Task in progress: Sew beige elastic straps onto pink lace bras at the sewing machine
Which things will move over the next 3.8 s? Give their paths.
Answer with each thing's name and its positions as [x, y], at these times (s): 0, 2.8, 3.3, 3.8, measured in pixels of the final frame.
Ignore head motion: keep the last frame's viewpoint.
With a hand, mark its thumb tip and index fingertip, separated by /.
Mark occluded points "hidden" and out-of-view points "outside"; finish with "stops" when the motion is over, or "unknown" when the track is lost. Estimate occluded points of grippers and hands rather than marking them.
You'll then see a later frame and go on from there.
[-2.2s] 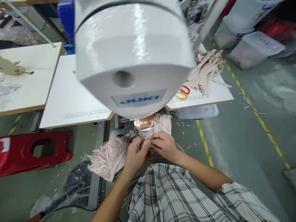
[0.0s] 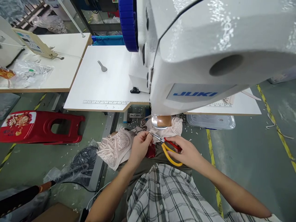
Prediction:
red and yellow scissors: [168, 147] hidden hidden [194, 95]
pink lace bra: [158, 133] hidden hidden [176, 127]
left hand: [155, 133]/[152, 140] [165, 133]/[166, 118] stops

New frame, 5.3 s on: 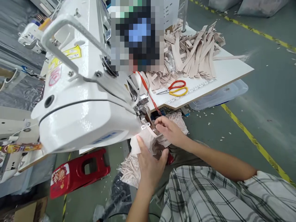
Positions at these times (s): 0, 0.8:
pink lace bra: [150, 137] [163, 142]
left hand: [164, 149]/[137, 137] [162, 161]/[164, 152]
right hand: [153, 126]/[154, 126] [165, 157]/[168, 160]

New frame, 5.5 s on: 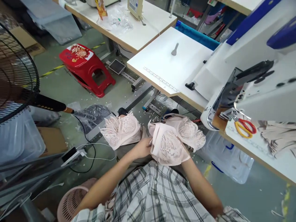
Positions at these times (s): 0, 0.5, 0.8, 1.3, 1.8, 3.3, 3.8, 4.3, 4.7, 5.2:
pink lace bra: [167, 145] [169, 147] [169, 147] [167, 142] [160, 143] [148, 131] [148, 127] [148, 123] [158, 122] [171, 116]
stack of pink lace bras: [122, 130] [122, 130] [122, 130] [122, 130] [122, 130] [143, 129] [145, 127] [148, 124] [157, 123] [169, 116]
pink lace bra: [191, 132] [191, 132] [191, 132] [191, 132] [191, 132] [191, 132] [191, 132] [191, 132] [191, 132] [192, 176]
left hand: [160, 151]/[159, 147] [161, 143]/[159, 147] [159, 139]/[161, 147] [156, 145]/[159, 142] unknown

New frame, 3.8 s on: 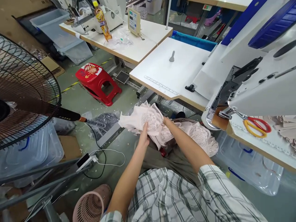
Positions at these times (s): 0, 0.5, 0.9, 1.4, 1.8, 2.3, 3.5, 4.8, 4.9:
pink lace bra: [151, 131] [151, 127] [160, 126] [172, 119] stops
stack of pink lace bras: [149, 132] [151, 129] [159, 127] [170, 120] stops
pink lace bra: [201, 136] [201, 136] [201, 136] [198, 181] [206, 166] [204, 163] [196, 162] [192, 153] [192, 152]
beige elastic strap: hidden hidden hidden hidden hidden [281, 141] [249, 142] hidden hidden

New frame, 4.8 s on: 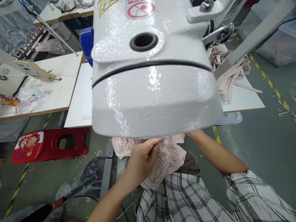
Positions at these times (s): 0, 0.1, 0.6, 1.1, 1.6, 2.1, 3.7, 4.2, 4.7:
pink lace bra: [166, 160] [166, 159] [163, 161] [163, 162] [165, 155] [162, 153] [174, 154] [179, 162] [167, 147]
left hand: [157, 144]/[163, 139] [157, 143]/[164, 139] [155, 136]/[160, 132] [155, 137]/[160, 132] [155, 137]/[159, 133] [148, 139]/[153, 139] [164, 143]/[164, 130] [164, 145]/[163, 130] [145, 136]/[144, 130]

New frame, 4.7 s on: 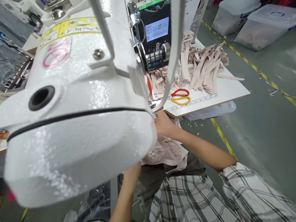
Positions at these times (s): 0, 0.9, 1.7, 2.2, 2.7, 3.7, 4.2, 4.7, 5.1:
pink lace bra: [166, 152] [164, 150] [255, 209] [174, 164] [172, 170] [170, 174] [171, 176] [171, 177] [172, 179]
beige elastic strap: hidden hidden [192, 129] [207, 125] [159, 157] [156, 163] [154, 166] [151, 168] [149, 171]
left hand: [138, 148]/[137, 141] [138, 141]/[138, 144] [205, 179]/[207, 176] [136, 163]/[135, 165] [150, 159]/[154, 155] [149, 168]/[154, 167] unknown
right hand: [143, 119]/[141, 120] [147, 119]/[142, 116] [193, 140]/[194, 128] [231, 104]/[238, 109] [161, 160]/[163, 157] [157, 168]/[158, 167] unknown

